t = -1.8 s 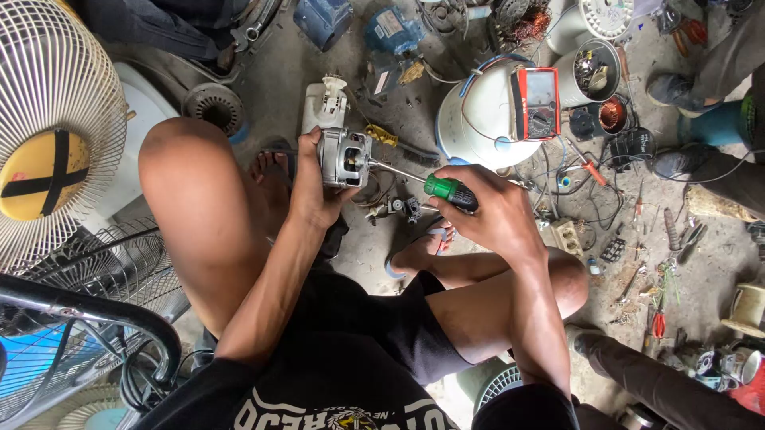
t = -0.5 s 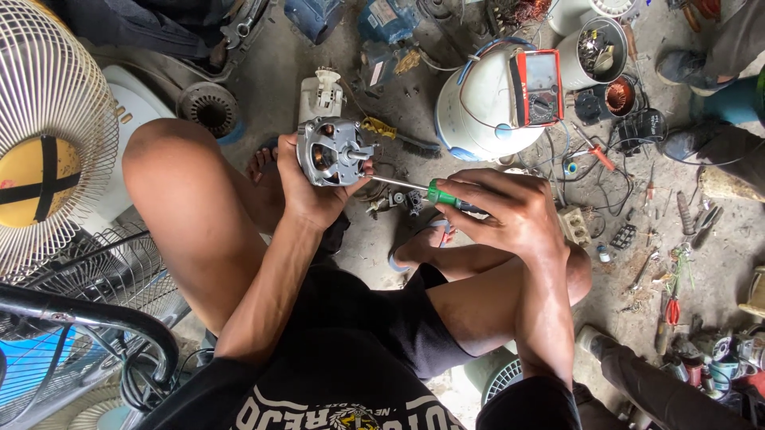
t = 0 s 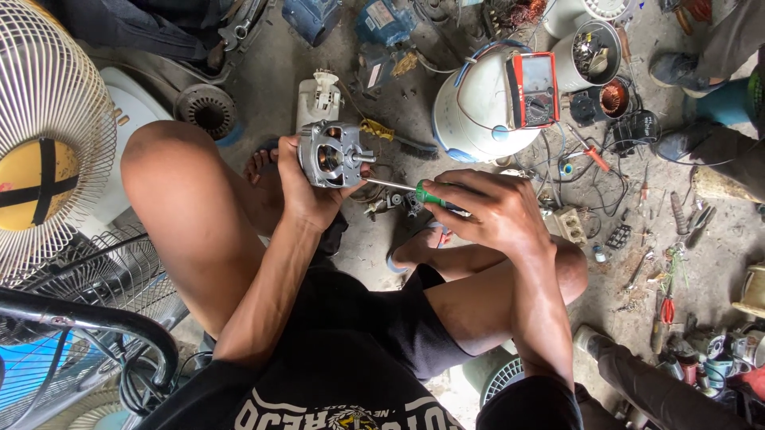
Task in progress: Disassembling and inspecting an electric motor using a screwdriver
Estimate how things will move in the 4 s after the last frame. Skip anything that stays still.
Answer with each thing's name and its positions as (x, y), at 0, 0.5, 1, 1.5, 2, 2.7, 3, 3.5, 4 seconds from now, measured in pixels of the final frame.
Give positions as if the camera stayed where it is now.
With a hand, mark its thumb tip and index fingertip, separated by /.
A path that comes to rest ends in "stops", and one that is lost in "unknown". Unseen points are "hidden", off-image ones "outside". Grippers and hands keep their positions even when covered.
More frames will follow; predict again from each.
green and black screwdriver: (426, 193) (421, 196) (421, 195) (427, 199) (443, 194) (449, 199) (445, 190) (439, 191) (439, 182)
right hand: (432, 203)/(427, 195) (440, 214)/(430, 189) (427, 224)/(430, 187) (434, 222)/(441, 186) (496, 206)/(475, 176) (470, 230)/(483, 181) (459, 211)/(481, 156) (459, 222)/(477, 163) (467, 209)/(482, 153)

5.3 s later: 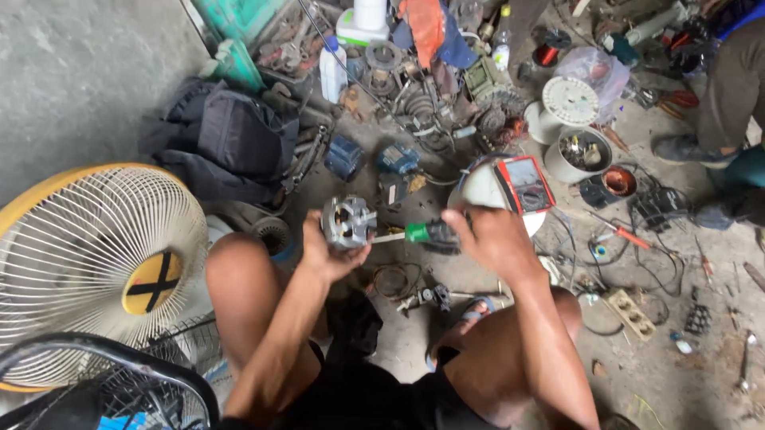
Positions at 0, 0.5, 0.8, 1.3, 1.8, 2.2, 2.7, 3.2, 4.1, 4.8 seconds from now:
small silver electric motor: (348, 222) (399, 179) (394, 192) (398, 190) (386, 178) (394, 183) stops
green and black screwdriver: (416, 233) (466, 213) (467, 231) (468, 238) (453, 231) (456, 228) (455, 231) (455, 228) (448, 234) (439, 246)
left hand: (324, 208)/(351, 217) (380, 154)/(399, 172) (377, 167)/(398, 180) (381, 161)/(400, 174) (370, 149)/(389, 163) (374, 155)/(388, 172) stops
right hand: (449, 215)/(464, 224) (498, 206)/(506, 214) (488, 252)/(499, 217) (480, 266)/(496, 235) (465, 257)/(477, 226) (465, 251)/(476, 216) (462, 251)/(471, 222) (464, 249)/(473, 222) (455, 252)/(463, 220) (450, 234)/(456, 267)

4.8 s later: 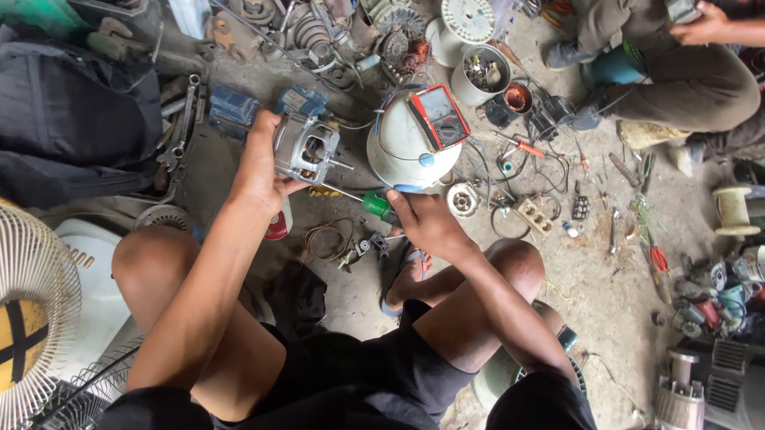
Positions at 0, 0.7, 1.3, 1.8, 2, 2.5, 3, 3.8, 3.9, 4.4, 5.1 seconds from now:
small silver electric motor: (306, 149) (316, 154) (311, 139) (336, 161) (333, 164) (329, 166) (329, 181) (317, 165) (320, 156) (341, 141) (356, 135)
green and black screwdriver: (374, 204) (372, 214) (368, 248) stops
left hand: (282, 116)/(296, 132) (287, 129)/(293, 135) (285, 114)/(316, 117) (319, 137)/(333, 146) (324, 136)/(335, 141) (319, 141)/(332, 143) (315, 154)/(327, 164) (302, 147)/(313, 147) (308, 144)/(313, 143) (322, 117)/(338, 128) (336, 113)/(348, 122)
right hand: (389, 196)/(400, 228) (378, 199)/(352, 216) (370, 256)/(376, 248) (404, 204)/(403, 207) (452, 176)/(468, 188) (500, 167)/(491, 172) (508, 166)/(468, 193) (440, 74)/(439, 75) (450, 68)/(444, 70) (533, 23)/(524, 26) (444, 60)/(436, 50)

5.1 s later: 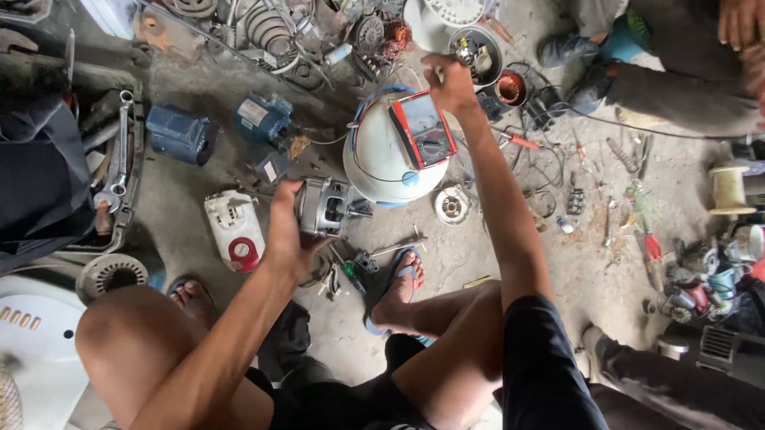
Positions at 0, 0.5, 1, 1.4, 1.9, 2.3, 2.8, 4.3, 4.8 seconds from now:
small silver electric motor: (324, 207) (327, 186) (357, 190) (377, 165) (357, 159) (351, 166) (353, 170) (339, 162) (335, 176)
blue test lead wire: (362, 107) (364, 105) (371, 105) (371, 112) hidden hidden hidden (358, 102) (345, 95)
left hand: (295, 185)/(313, 188) (303, 162)/(323, 166) (336, 168)/(352, 172) (366, 143)/(365, 140) (346, 130)/(350, 147) (342, 132)/(347, 151) (344, 143)/(355, 161) (314, 136)/(356, 162) (305, 156)/(354, 171)
right hand: (429, 75)/(419, 63) (395, 82)/(385, 70) (374, 79)/(370, 84) (387, 86)/(371, 68) (373, 132)/(366, 128) (362, 138)/(353, 136) (348, 139)/(342, 144) (402, 153)/(455, 98) (424, 174)/(455, 103)

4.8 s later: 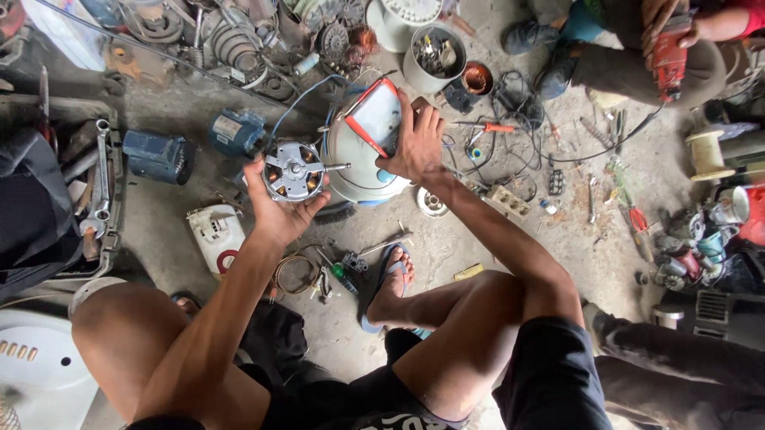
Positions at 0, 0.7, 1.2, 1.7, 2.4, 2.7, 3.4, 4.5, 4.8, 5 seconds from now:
small silver electric motor: (293, 171) (235, 228) (212, 249) (204, 246) (205, 248) (204, 247) (207, 246) (261, 252) (271, 274) (271, 279)
red analog multimeter: (380, 118) (360, 227) (332, 250) (322, 253) (322, 253) (319, 254) (323, 251) (364, 256) (340, 343) (339, 346)
blue test lead wire: (301, 96) (222, 151) (197, 164) (188, 164) (189, 164) (187, 163) (199, 158) hidden hidden hidden
left hand: (260, 153)/(312, 164) (176, 211)/(263, 209) (143, 235)/(245, 229) (138, 234)/(239, 226) (134, 234)/(238, 226) (138, 236)/(240, 228) (138, 229)/(238, 223) (227, 232)/(289, 234) (248, 248)/(294, 252) (250, 252)/(292, 261)
right hand: (386, 164)/(404, 91) (350, 265)/(412, 201) (326, 282)/(385, 214) (314, 285)/(373, 217) (319, 286)/(371, 217) (318, 287)/(367, 217) (320, 286)/(372, 211) (352, 300)/(412, 168) (357, 375)/(329, 239) (357, 387)/(320, 246)

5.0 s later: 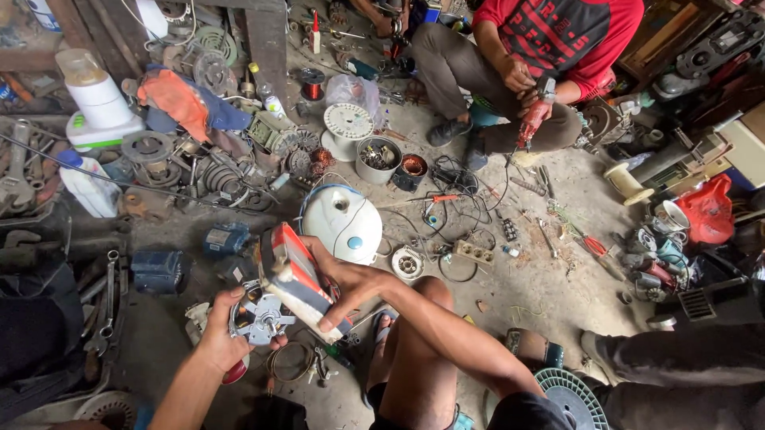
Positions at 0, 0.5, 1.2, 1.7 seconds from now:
small silver electric motor: (261, 314) (241, 285) (236, 268) (217, 275)
red analog multimeter: (301, 278) (345, 145) (333, 202) (334, 210)
left hand: (241, 291)/(276, 299) (214, 268)/(254, 272) (207, 254)/(252, 256) (181, 259)/(230, 268)
right hand: (325, 330)/(288, 247) (361, 192)/(352, 121) (354, 226)/(335, 185) (354, 217)/(331, 187)

